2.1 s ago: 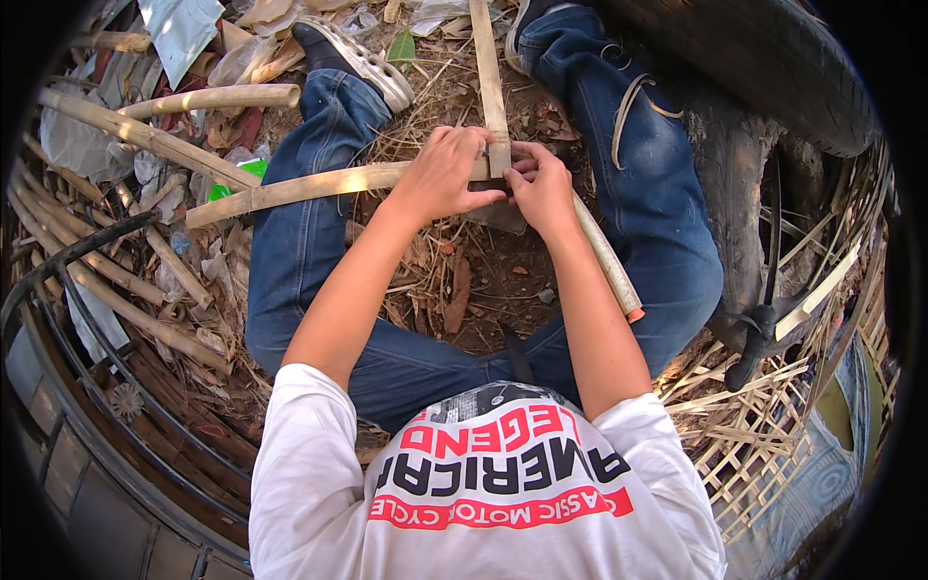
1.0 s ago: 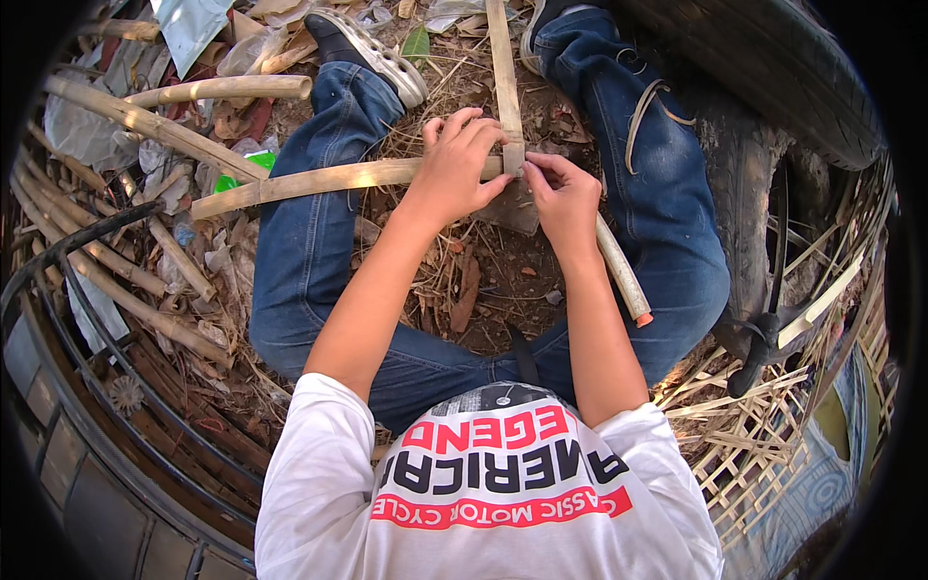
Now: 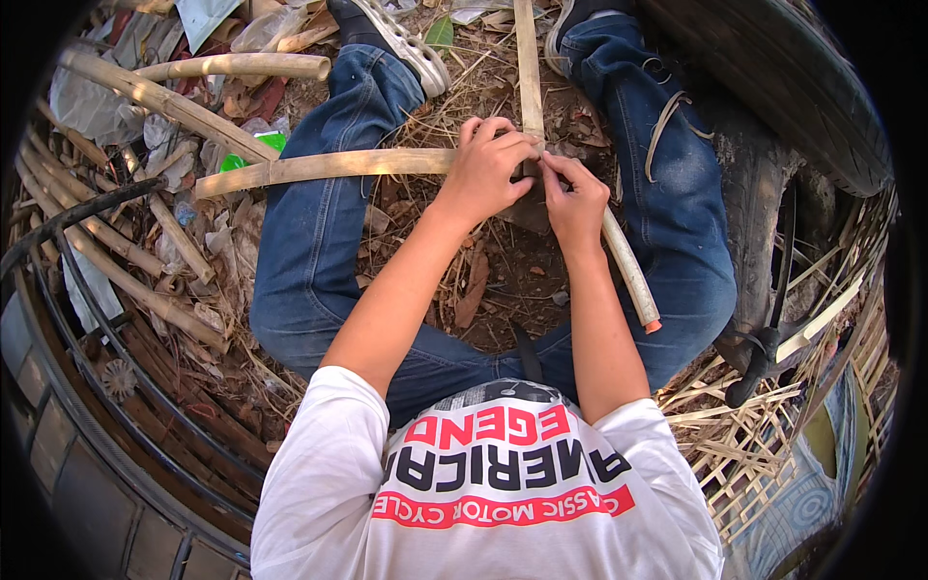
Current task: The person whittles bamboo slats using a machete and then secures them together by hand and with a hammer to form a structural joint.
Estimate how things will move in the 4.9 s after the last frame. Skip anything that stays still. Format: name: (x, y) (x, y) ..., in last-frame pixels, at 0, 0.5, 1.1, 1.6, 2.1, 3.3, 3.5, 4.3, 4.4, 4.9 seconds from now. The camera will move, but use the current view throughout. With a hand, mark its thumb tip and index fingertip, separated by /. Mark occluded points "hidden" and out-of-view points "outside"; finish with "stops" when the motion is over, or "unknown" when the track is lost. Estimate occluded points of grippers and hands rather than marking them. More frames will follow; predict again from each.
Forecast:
hammer with pale handle: (612, 235) (612, 235) (600, 217) (597, 210) (589, 237) stops
right hand: (547, 165)/(547, 155) (550, 171)/(545, 155) (594, 213)/(616, 175) (580, 238)/(590, 244) (577, 252)/(575, 281) (576, 254)/(569, 273) (576, 255)/(568, 270) (579, 257)/(576, 280) stops

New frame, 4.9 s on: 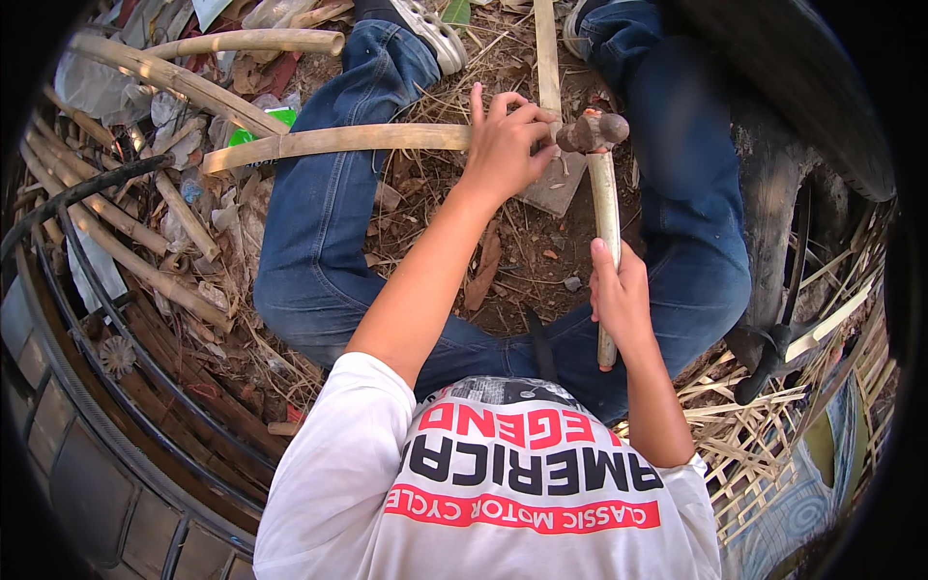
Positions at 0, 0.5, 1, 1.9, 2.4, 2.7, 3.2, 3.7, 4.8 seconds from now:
hammer with pale handle: (606, 215) (619, 214) (622, 202) (612, 218) (616, 215) (631, 209) (624, 212) (615, 211) (606, 212)
left hand: (553, 148)/(546, 140) (553, 144)/(544, 140) (554, 143)/(548, 137) (553, 142)/(545, 137) (554, 144)/(546, 138) (554, 142)/(549, 136) (557, 140)/(549, 137) (553, 138)/(546, 135) (541, 156)/(555, 116)

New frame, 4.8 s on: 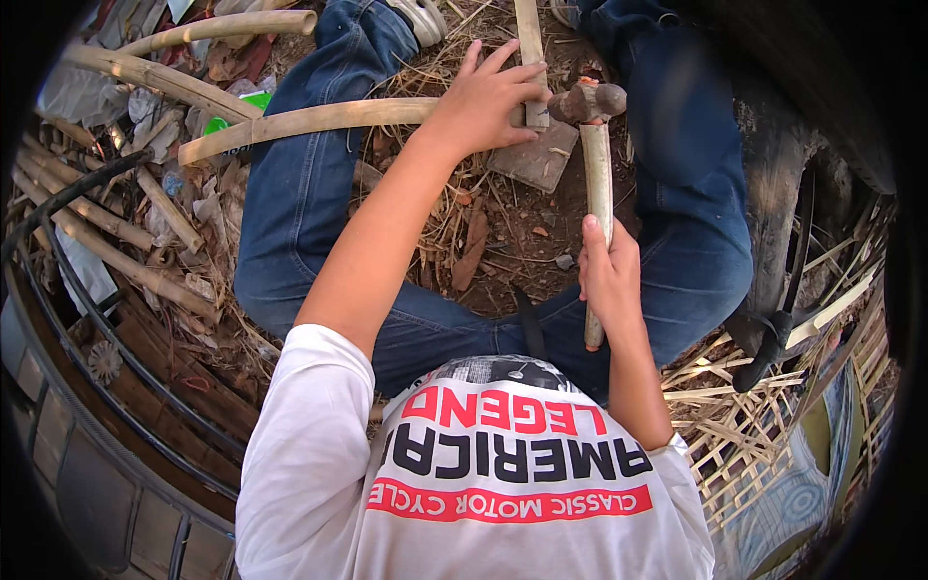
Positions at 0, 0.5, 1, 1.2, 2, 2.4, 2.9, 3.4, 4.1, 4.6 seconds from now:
hammer with pale handle: (599, 191) (612, 187) (676, 229) (683, 273) (670, 267) (667, 268) (671, 266) (645, 208) (591, 102) (589, 102)
flat pale bamboo slat: (531, 43) (531, 39) (534, 35) (532, 17) (534, 14) (534, 14) (534, 14) (534, 14) (530, 7) (529, 6)
left hand: (529, 132)/(544, 90) (527, 132)/(540, 99) (540, 123)/(549, 94) (545, 102)/(551, 87) (557, 95)/(554, 100) (560, 96)/(560, 99) (599, 93)/(588, 84) (530, 119)/(525, 110) (534, 124)/(534, 110) (535, 113)/(530, 105)
right hand: (589, 217)/(579, 234) (590, 215)/(584, 236) (657, 258)/(640, 283) (667, 300)/(651, 318) (659, 298)/(645, 314) (656, 297)/(643, 313) (657, 296)/(644, 314) (611, 238)/(608, 255) (549, 116)/(558, 123) (551, 117)/(557, 118)

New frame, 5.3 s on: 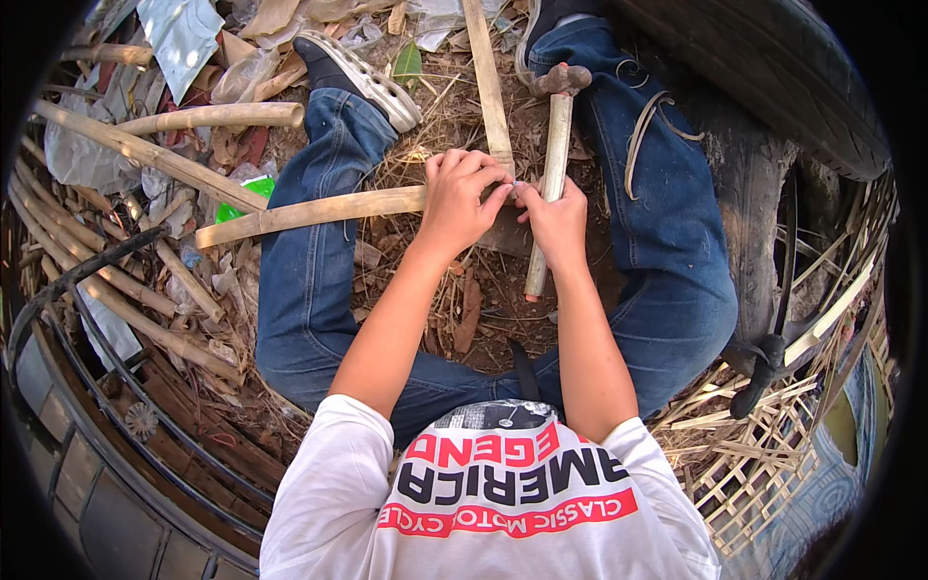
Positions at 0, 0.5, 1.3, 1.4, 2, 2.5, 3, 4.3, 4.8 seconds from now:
hammer with pale handle: (555, 165) (557, 164) (554, 153) (553, 152) (528, 145) (519, 148) (539, 150) (557, 146) (551, 146)
left hand: (507, 189)/(505, 181) (507, 197)/(507, 175) (502, 205)/(510, 158) (504, 205)/(512, 159) (511, 199)/(511, 169) (516, 193)/(515, 166) (517, 193)/(511, 191) (517, 200)/(512, 179) (517, 195)/(514, 177)
right hand: (523, 186)/(529, 189) (519, 187)/(532, 188) (528, 188)/(541, 188) (530, 188)/(542, 185) (526, 181)/(535, 166) (520, 182)/(531, 166) (526, 184)/(537, 176) stops

